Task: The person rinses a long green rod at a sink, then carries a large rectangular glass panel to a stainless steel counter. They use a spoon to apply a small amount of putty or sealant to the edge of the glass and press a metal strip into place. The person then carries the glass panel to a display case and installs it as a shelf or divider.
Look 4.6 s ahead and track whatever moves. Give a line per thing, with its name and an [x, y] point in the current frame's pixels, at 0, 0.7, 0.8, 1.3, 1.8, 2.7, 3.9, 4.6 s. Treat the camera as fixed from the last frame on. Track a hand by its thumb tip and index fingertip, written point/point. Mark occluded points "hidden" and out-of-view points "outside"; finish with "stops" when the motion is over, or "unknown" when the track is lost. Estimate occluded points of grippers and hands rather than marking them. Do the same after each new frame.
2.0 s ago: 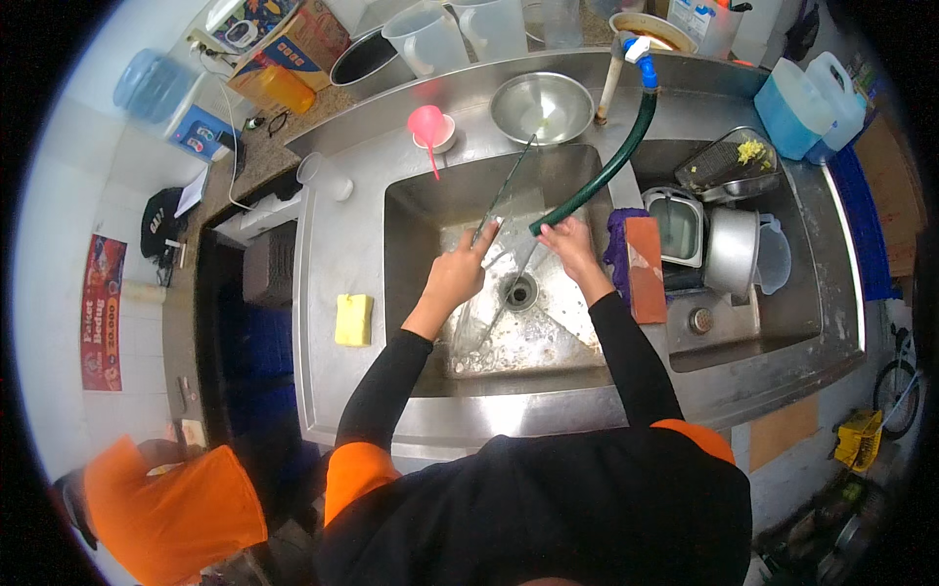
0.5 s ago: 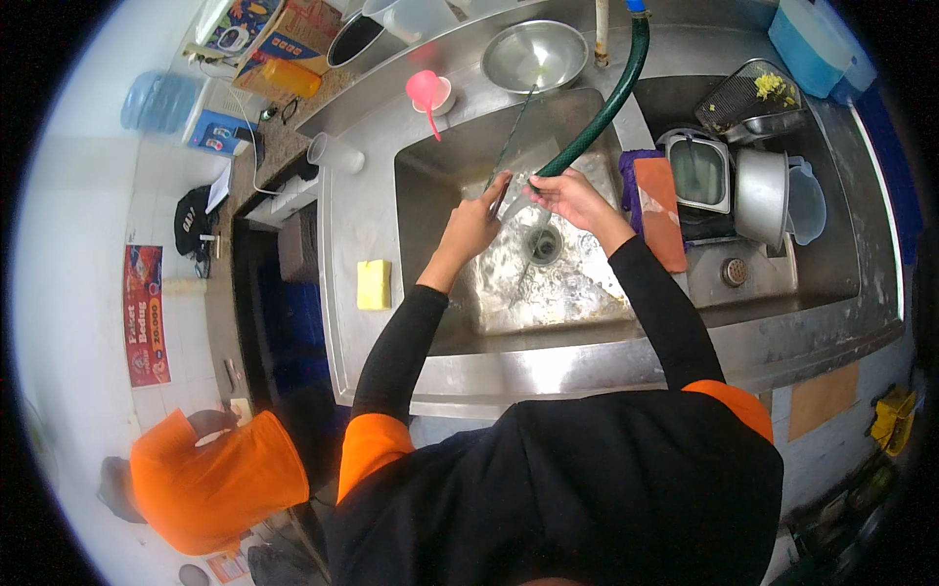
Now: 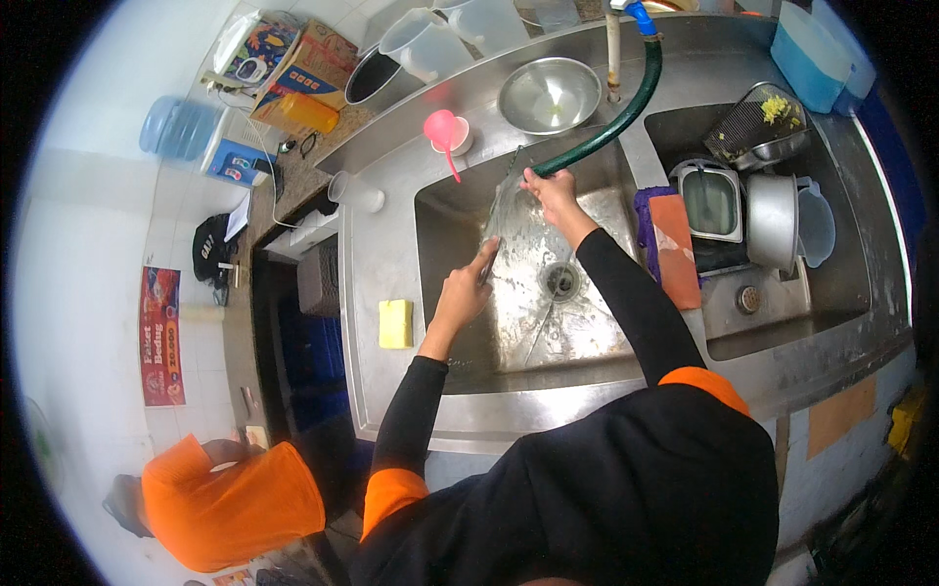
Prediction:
left hand: [483, 287]/[494, 238] [500, 251]/[495, 208] [498, 244]/[488, 203] [454, 337]/[447, 302] [463, 325]/[456, 305] [519, 224]/[521, 195] [518, 211]/[513, 169] [504, 233]/[514, 224]
right hand: [522, 171]/[529, 169] [530, 195]/[532, 192] [530, 192]/[531, 191] [530, 195]/[527, 198] [535, 199]/[530, 204] [525, 195]/[524, 199] [526, 174]/[527, 178] [527, 188]/[525, 188]

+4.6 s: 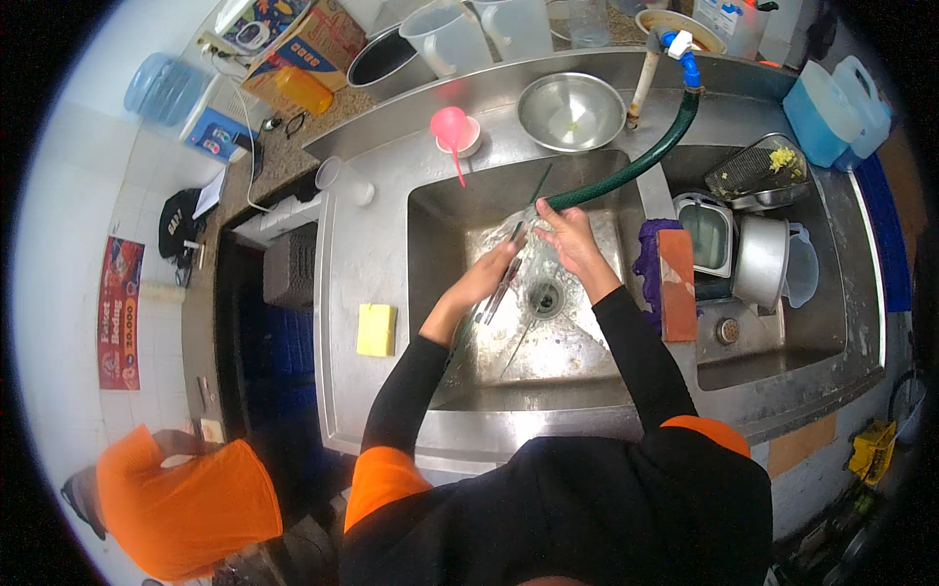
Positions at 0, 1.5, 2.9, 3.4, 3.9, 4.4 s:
clear glass panel with metal handle: [514, 275] [527, 273] [533, 261] stops
green rubber hose: [643, 164] [644, 179] stops
left hand: [511, 246]/[519, 236] [527, 259]/[525, 253] [529, 266]/[521, 234] [524, 259]/[516, 229] [479, 309]/[474, 278] [491, 299]/[488, 281]
right hand: [542, 202]/[537, 201] [558, 230]/[547, 235] [553, 236]/[549, 241] [550, 240]/[550, 241] [545, 233]/[539, 236] [548, 238]/[542, 238]

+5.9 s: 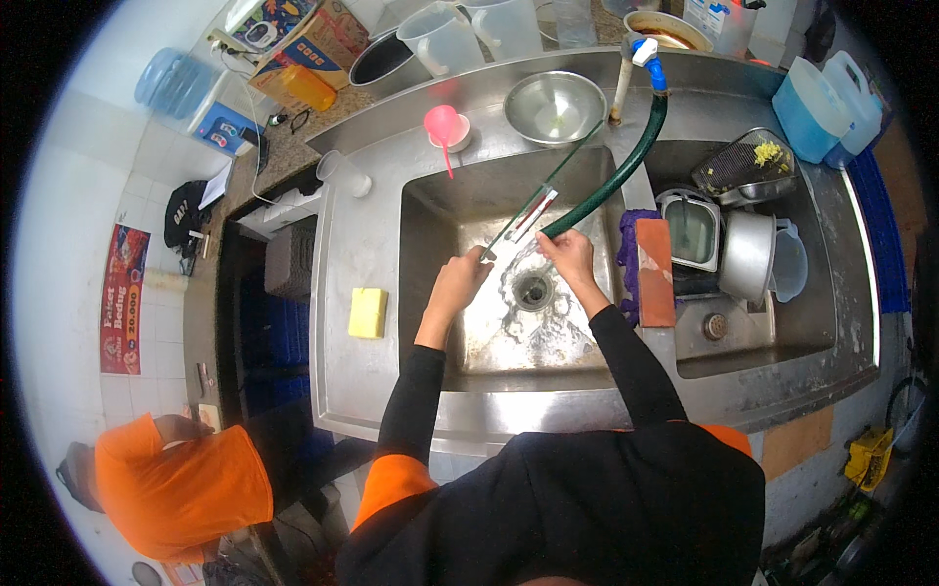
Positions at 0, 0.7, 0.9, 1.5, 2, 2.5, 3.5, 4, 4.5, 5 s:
clear glass panel with metal handle: [525, 245] [522, 246] [521, 246] [521, 247] [521, 246] [520, 249] [475, 274] [472, 273] [476, 273] [486, 274]
green rubber hose: [624, 174] [619, 173] [618, 173] [619, 171] [618, 176] [622, 173] [612, 164] [628, 171] [605, 169] [613, 170]
left hand: [490, 267]/[484, 259] [490, 268]/[484, 258] [487, 267]/[482, 258] [494, 262]/[483, 254] [494, 254]/[481, 254] [481, 271]/[467, 269] [423, 319]/[412, 321] [419, 316]/[410, 318] [428, 318]/[415, 305] [481, 269]/[464, 257]
right hand: [538, 236]/[546, 238] [525, 229]/[529, 219] [527, 233]/[531, 223] [526, 231]/[530, 224] [528, 238]/[530, 228] [522, 234]/[527, 227] [520, 194]/[528, 190] [553, 223]/[556, 215] [517, 213]/[519, 209] [520, 218]/[520, 216]

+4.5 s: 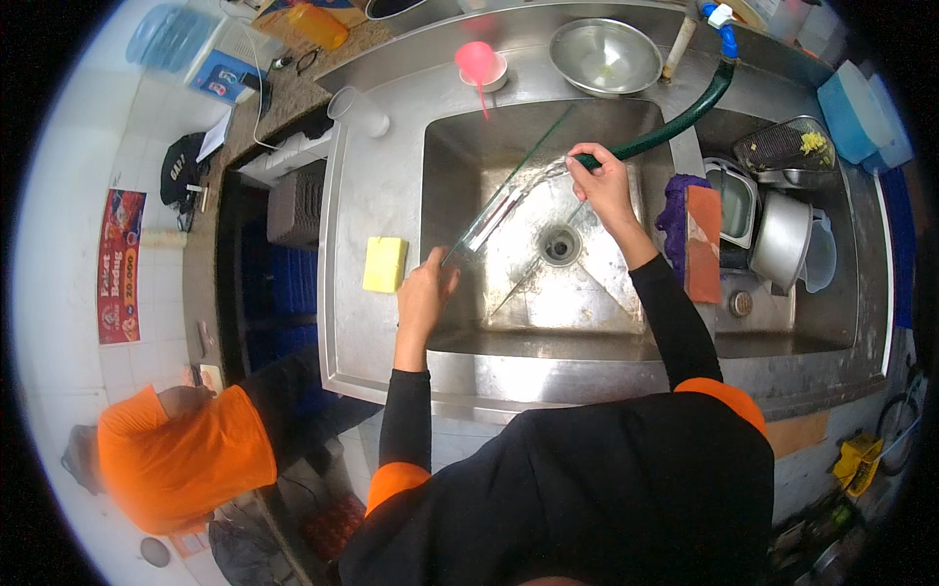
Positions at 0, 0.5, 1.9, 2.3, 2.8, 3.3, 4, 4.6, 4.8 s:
clear glass panel with metal handle: [514, 224] [526, 226] [545, 215] [547, 211] [542, 207] [546, 209] [489, 226] [417, 225] [436, 239]
green rubber hose: [672, 129] [681, 132] [683, 134] [683, 143] stops
left hand: [458, 272]/[443, 256] [521, 220]/[502, 206] [555, 182]/[548, 167] [559, 183]/[543, 160] [554, 182]/[541, 159] [536, 181]/[534, 161] [455, 215]/[442, 206] [290, 299]/[269, 299] [264, 357]/[244, 359]
right hand: [567, 162]/[568, 158] [572, 168]/[570, 166] [567, 174]/[563, 178] [577, 216]/[576, 210] [591, 199]/[586, 214] [589, 252]/[586, 257] [562, 243]/[553, 252] [574, 175]/[549, 194] [634, 179]/[604, 206]

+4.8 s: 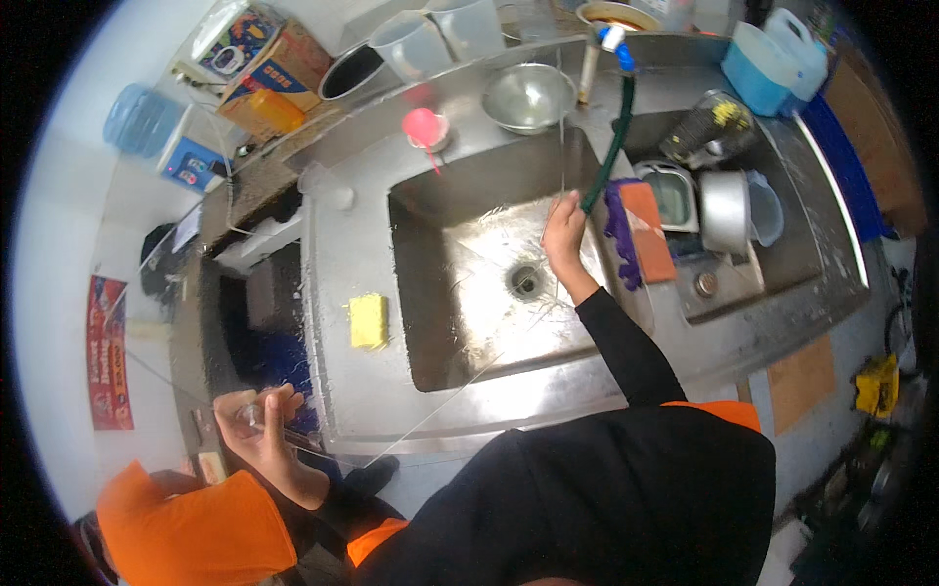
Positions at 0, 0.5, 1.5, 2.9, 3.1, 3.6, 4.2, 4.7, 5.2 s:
clear glass panel with metal handle: [411, 271] [579, 360] [624, 367] [592, 451] [588, 449] [590, 448] [599, 462] [604, 443] [614, 439]
left hand: [271, 392]/[251, 396] [437, 406]/[403, 404] [507, 406]/[470, 405] [487, 446]/[497, 440] [483, 441]/[491, 433] [484, 436]/[496, 426] [499, 447]/[515, 444] [501, 440]/[506, 438] [502, 456]/[507, 452]
right hand: [570, 194]/[551, 225] [798, 298]/[764, 308] [811, 310]/[789, 294] [855, 456]/[827, 437] [858, 451]/[833, 435] [858, 454]/[834, 431] [863, 468]/[840, 440] [855, 464]/[832, 449] [843, 454]/[827, 427]

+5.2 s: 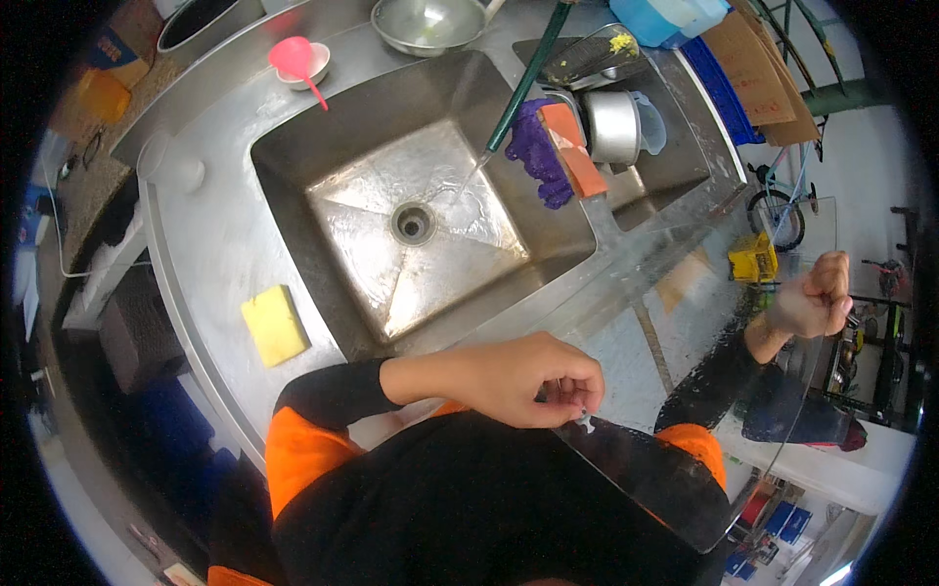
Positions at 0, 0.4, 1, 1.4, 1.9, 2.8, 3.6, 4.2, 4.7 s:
clear glass panel with metal handle: [687, 344] [694, 337] [695, 327] [697, 332] [686, 365] stops
left hand: [573, 412]/[580, 406] [565, 419]/[577, 410] [559, 414]/[569, 406] [558, 411]/[564, 402] [568, 421]/[579, 407] [564, 418]/[568, 407] [568, 423]/[572, 419] [572, 419]/[582, 399] [577, 414]/[588, 379]
right hand: [842, 304]/[814, 291] [839, 305]/[808, 290] [833, 301]/[804, 295] [836, 300]/[807, 293] [849, 287]/[820, 284] [855, 292]/[823, 282] [855, 296]/[824, 290] [855, 291]/[824, 286] [856, 282]/[822, 276]

